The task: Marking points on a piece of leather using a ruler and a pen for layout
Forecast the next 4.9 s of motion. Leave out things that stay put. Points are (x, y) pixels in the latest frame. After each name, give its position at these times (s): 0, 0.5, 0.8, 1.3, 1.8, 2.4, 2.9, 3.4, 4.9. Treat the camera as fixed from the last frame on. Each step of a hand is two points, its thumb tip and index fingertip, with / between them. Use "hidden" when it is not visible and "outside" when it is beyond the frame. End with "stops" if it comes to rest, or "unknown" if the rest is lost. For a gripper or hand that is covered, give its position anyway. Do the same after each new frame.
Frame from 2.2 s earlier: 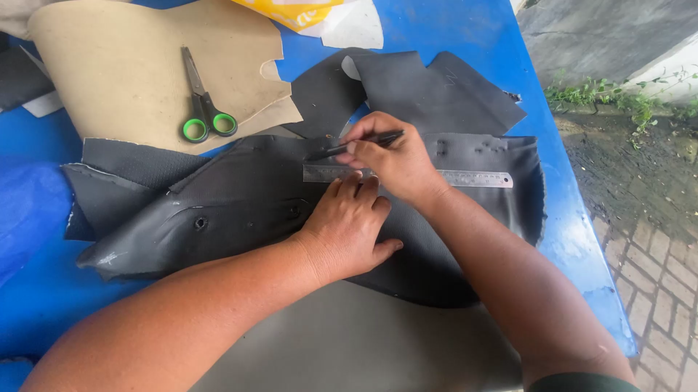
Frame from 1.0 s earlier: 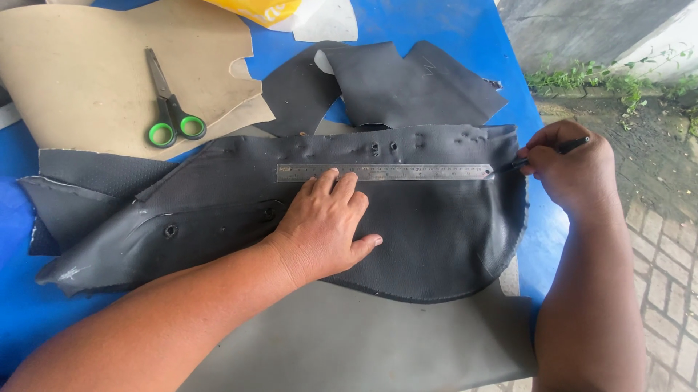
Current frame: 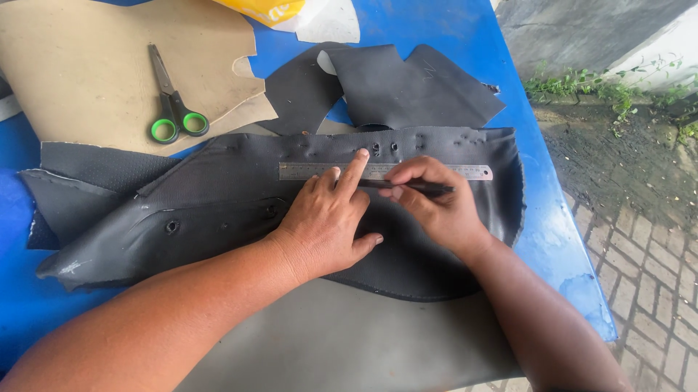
black pen: (405, 186) (471, 167) (516, 161) (549, 157) (540, 154) (400, 167) (447, 161) (524, 153) (359, 133)
right hand: (391, 191)/(396, 183) (465, 167)/(460, 161) (525, 163)/(512, 155) (551, 155)/(542, 152) (539, 157)/(530, 151) (394, 176)/(399, 163) (442, 161)/(443, 150) (525, 157)/(518, 147) (353, 129)/(360, 123)

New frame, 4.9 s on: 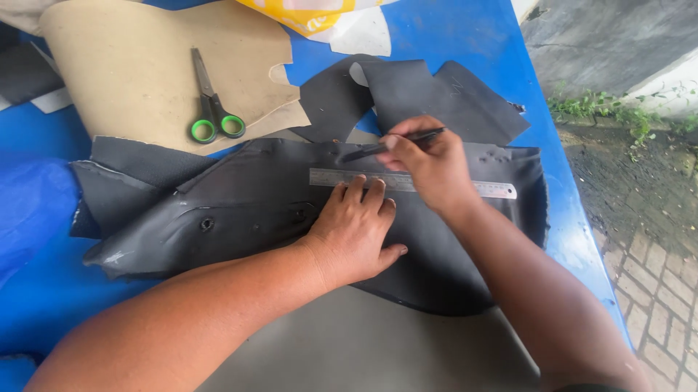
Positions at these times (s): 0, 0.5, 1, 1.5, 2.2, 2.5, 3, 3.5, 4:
black pen: (393, 145) (404, 145) (571, 167) (556, 174) (467, 186) (478, 182) (457, 168) (343, 172) (343, 198)
left hand: (400, 251)/(387, 204) (399, 250)/(386, 206) (400, 250)/(379, 213) (400, 248)/(380, 213) (397, 247)/(387, 204) (396, 246)/(385, 203) (406, 257)/(393, 203) (414, 264)/(396, 204) (414, 253)/(393, 217)
right hand: (387, 140)/(393, 135) (404, 136)/(406, 132) (566, 161)/(574, 153) (552, 172)/(550, 161) (460, 180)/(468, 178) (469, 174)/(478, 171) (455, 165)/(466, 162) (336, 173)/(334, 167) (337, 202)/(332, 200)

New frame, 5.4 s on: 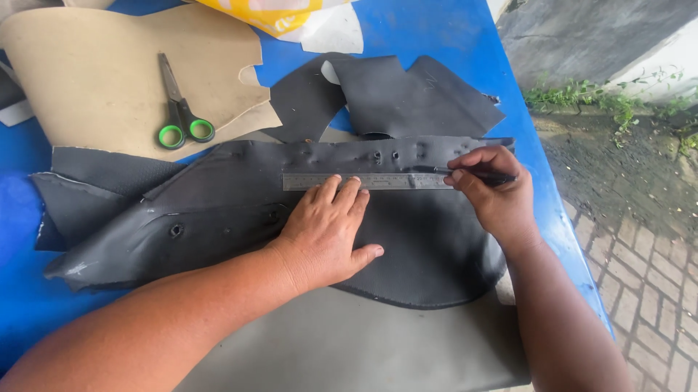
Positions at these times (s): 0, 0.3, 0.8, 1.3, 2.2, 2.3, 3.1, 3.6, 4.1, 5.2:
black pen: (461, 173) (456, 175) (428, 181) (366, 167) (495, 169) (514, 173) (526, 184) (419, 203) (487, 189) (550, 176)
right hand: (453, 172)/(464, 164) (450, 178)/(459, 170) (418, 182)/(428, 172) (343, 169)/(346, 163) (479, 169)/(486, 163) (499, 174)/(505, 166) (513, 186)/(516, 186) (406, 204)/(411, 197) (469, 190)/(474, 181) (527, 180)/(536, 178)

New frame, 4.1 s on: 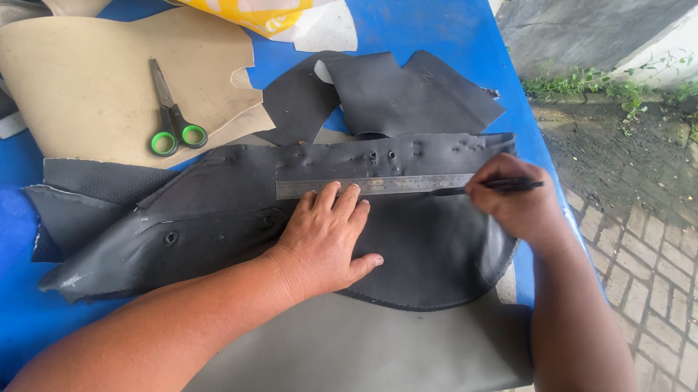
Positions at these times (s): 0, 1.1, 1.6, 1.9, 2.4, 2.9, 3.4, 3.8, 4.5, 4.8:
black pen: (486, 188) (551, 174) (413, 179) (443, 175) (528, 164) (539, 172) (478, 192) (416, 210) (446, 194) (412, 188)
right hand: (468, 190)/(473, 180) (529, 178)/(537, 175) (396, 181)/(407, 171) (428, 175)/(435, 166) (512, 167)/(519, 163) (524, 178)/(527, 170) (470, 193)/(479, 190) (401, 210)/(403, 206) (427, 199)/(434, 189) (398, 186)/(401, 178)

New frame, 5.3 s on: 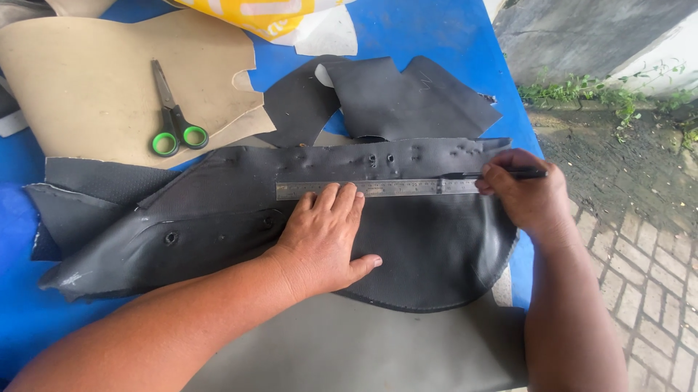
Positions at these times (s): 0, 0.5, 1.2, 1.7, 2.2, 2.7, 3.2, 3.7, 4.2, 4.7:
black pen: (493, 175) (530, 175) (452, 210) (407, 227) (400, 233) (415, 218) (401, 216) (388, 201) (490, 178) (528, 176)
left hand: (373, 260)/(356, 197) (378, 262)/(355, 197) (374, 261)/(355, 197) (373, 264)/(355, 197) (376, 264)/(366, 183) (375, 262)/(356, 198) (375, 263)/(362, 216) (374, 259)/(364, 214) (371, 260)/(362, 214) (378, 260)/(352, 224)
right hand: (486, 170)/(486, 168) (523, 175)/(520, 172) (444, 208)/(454, 205) (399, 220)/(402, 223) (384, 227)/(388, 227) (403, 214)/(407, 212) (386, 216)/(388, 209) (380, 205)/(380, 195) (480, 173)/(480, 173) (520, 175)/(517, 174)

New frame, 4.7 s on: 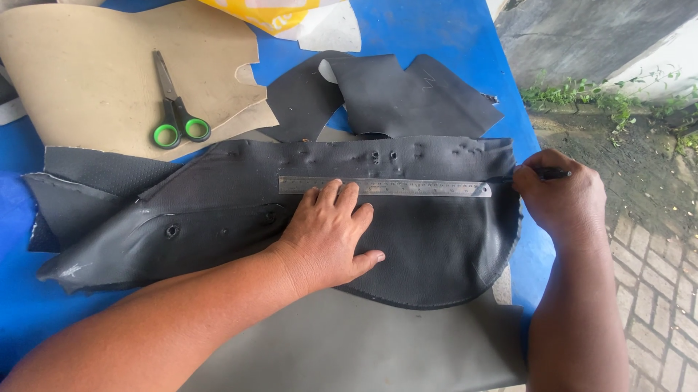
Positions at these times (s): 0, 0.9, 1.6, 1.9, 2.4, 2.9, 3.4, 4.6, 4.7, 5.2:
black pen: (531, 175) (434, 219) (402, 222) (404, 219) (470, 190) (394, 169) (388, 156) (531, 173) (522, 174) (411, 208)
left hand: (381, 257)/(355, 221) (373, 256)/(364, 210) (373, 258)/(356, 215) (374, 267)/(359, 212) (377, 262)/(371, 197) (378, 262)/(359, 203) (377, 264)/(359, 204) (377, 244)/(355, 185) (377, 243)/(355, 185) (373, 248)/(367, 162)
right hand: (523, 174)/(520, 174) (424, 209)/(427, 207) (391, 219)/(393, 217) (391, 218)/(394, 213) (458, 185)/(458, 181) (381, 167)/(382, 160) (380, 153)/(380, 148) (528, 172)/(520, 166) (518, 173)/(511, 170) (394, 217)/(401, 204)

